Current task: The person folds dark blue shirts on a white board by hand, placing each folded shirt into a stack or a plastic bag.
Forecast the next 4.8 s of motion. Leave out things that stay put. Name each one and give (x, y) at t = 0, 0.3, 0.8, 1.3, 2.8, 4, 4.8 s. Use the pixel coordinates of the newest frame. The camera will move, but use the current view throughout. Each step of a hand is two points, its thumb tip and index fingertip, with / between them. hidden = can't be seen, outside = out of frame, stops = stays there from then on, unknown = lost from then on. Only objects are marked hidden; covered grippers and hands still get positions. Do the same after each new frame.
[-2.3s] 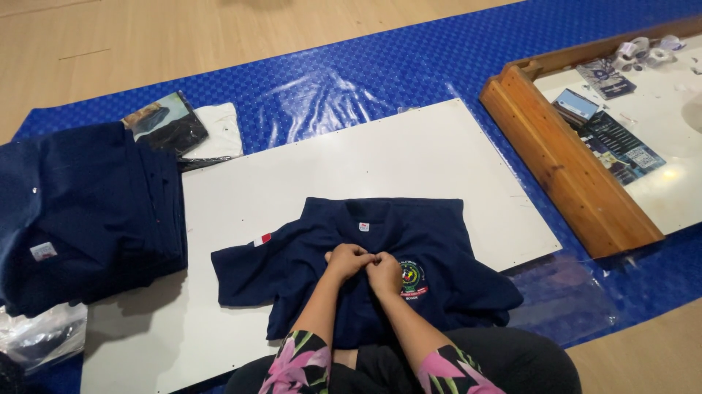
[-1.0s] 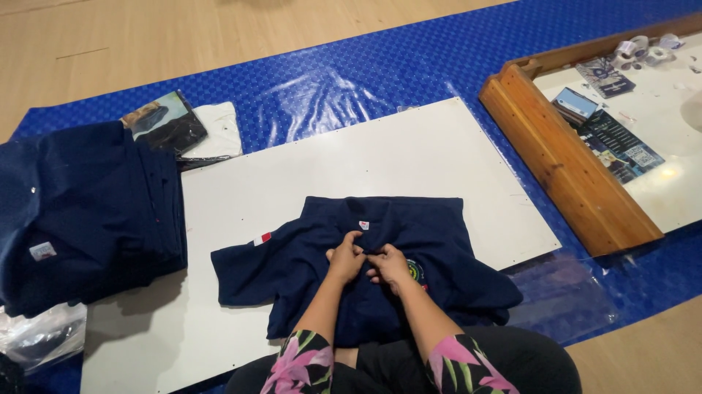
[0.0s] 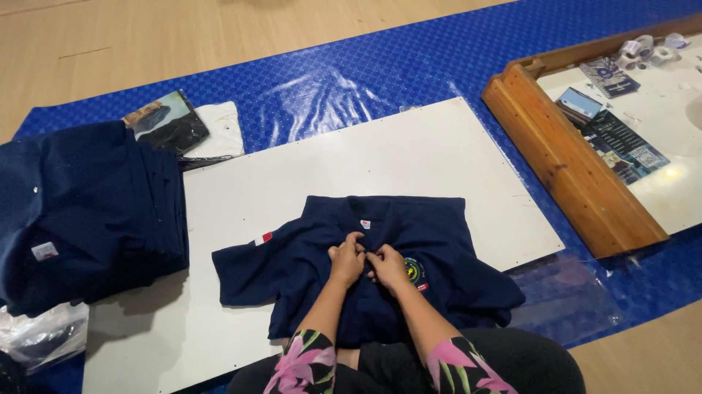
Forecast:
navy polo shirt with white lettering: (371, 282) (374, 284) (377, 282) (374, 275) (351, 242) (375, 216) (350, 146)
left hand: (361, 254)/(362, 237) (364, 260)/(360, 246) (396, 338)/(380, 292) (396, 343)/(382, 288) (391, 237)/(374, 236) (254, 260)/(243, 252) (277, 174)/(259, 166)
right hand: (367, 256)/(370, 258) (368, 254)/(373, 254) (359, 263)/(369, 237) (396, 202)/(393, 199) (396, 226)/(396, 215) (434, 228)/(456, 207) (400, 140)/(420, 126)

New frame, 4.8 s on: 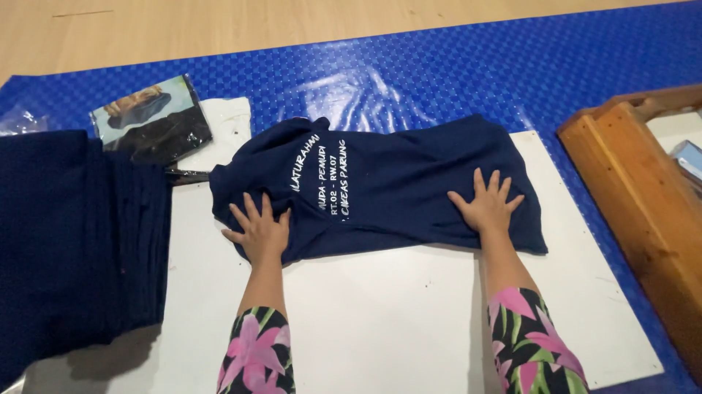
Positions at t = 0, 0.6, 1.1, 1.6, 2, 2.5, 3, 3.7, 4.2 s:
navy polo shirt with white lettering: (384, 188) (393, 227) (399, 255) (398, 253) (401, 248) (416, 273) (423, 288) (413, 289) (406, 281)
left hand: (286, 212)/(265, 197) (294, 351)/(290, 344) (282, 360)/(265, 370) (254, 329)/(249, 330) (227, 332)/(231, 340) (233, 369)/(230, 355) outside/(270, 361) (311, 391)/(290, 353) outside/(293, 377)
right hand: (450, 190)/(478, 172) (496, 252)/(503, 232) (561, 299)/(567, 284) (552, 266)/(564, 271) (578, 269)/(582, 268) (601, 326)/(620, 314) (511, 364)/(555, 317) (407, 379)/(406, 327) (408, 390)/(400, 343)

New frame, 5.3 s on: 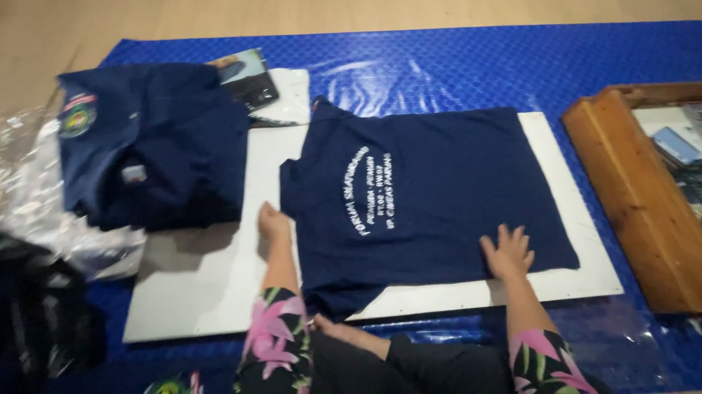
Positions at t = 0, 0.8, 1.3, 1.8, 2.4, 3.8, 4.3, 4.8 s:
navy polo shirt with white lettering: (428, 202) (421, 202) (419, 203) (419, 201) (415, 196) (416, 203) (408, 212) (407, 212)
left hand: (268, 206)/(266, 202) (284, 185)/(278, 187) (281, 168)/(282, 178) (284, 165)/(280, 174) (282, 168)/(277, 185) (303, 254)/(300, 257) (327, 268)/(323, 243) (316, 264)/(301, 240)
right hand: (483, 237)/(502, 225) (483, 241)/(504, 229) (482, 242)/(504, 230) (483, 241)/(505, 228) (480, 239)/(502, 224) (411, 273)/(424, 248) (394, 274)/(393, 255) (416, 260)/(433, 239)

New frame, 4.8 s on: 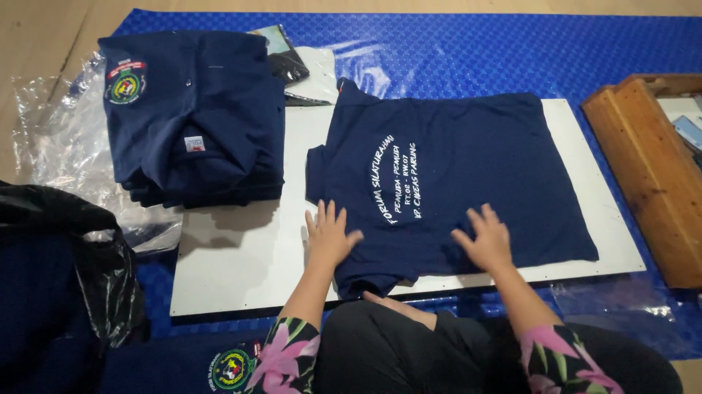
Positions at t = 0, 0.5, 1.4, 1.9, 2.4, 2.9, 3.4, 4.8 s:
left hand: (361, 233)/(343, 210) (366, 246)/(336, 201) (365, 247)/(342, 198) (369, 260)/(355, 204) (362, 261)/(352, 204) (403, 229)/(378, 194) (395, 265)/(387, 209) (417, 272)/(413, 220)
right hand: (454, 232)/(469, 212) (485, 234)/(511, 220) (511, 227)/(531, 210) (513, 249)/(536, 225) (508, 261)/(531, 228) (502, 231)/(525, 210) (488, 253)/(518, 220) (421, 241)/(422, 243)

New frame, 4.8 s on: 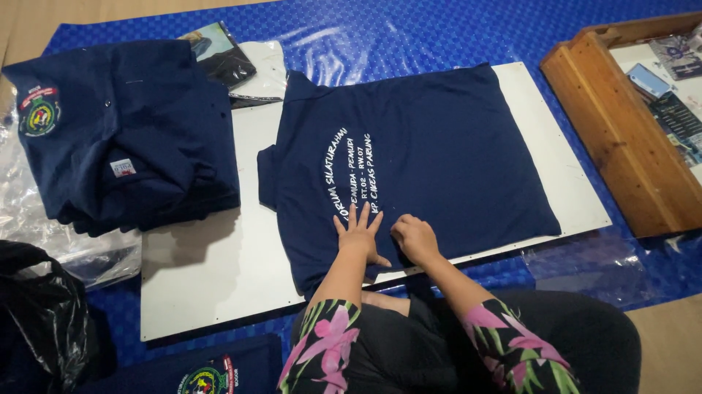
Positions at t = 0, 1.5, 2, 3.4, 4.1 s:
navy polo shirt with white lettering: (401, 173) (407, 174) (402, 174) (378, 175) (382, 175)
left hand: (388, 267)/(380, 215) (344, 228)/(317, 192) (324, 255)/(285, 216) (304, 264)/(282, 209) (304, 262)/(284, 207)
right hand: (393, 233)/(395, 234) (516, 224)/(536, 201) (467, 228)/(476, 202) (423, 214)/(444, 194) (432, 208)/(464, 202)

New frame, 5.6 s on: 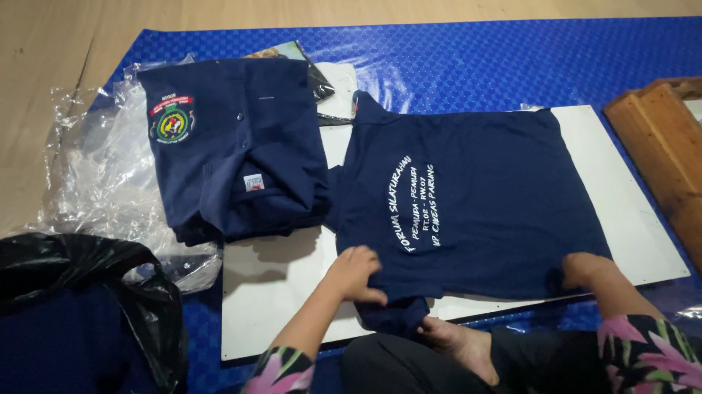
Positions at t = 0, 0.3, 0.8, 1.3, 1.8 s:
navy polo shirt with white lettering: (466, 206) (464, 205) (465, 206) (463, 190) (462, 190)
left hand: (385, 304)/(379, 267) (361, 298)/(363, 299) (365, 288)/(364, 290) (356, 208)/(349, 226) (349, 227)/(345, 227)
right hand: (568, 286)/(570, 282) (553, 300)/(553, 283) (572, 287)/(572, 290) (585, 241)/(596, 218) (599, 229)/(599, 228)

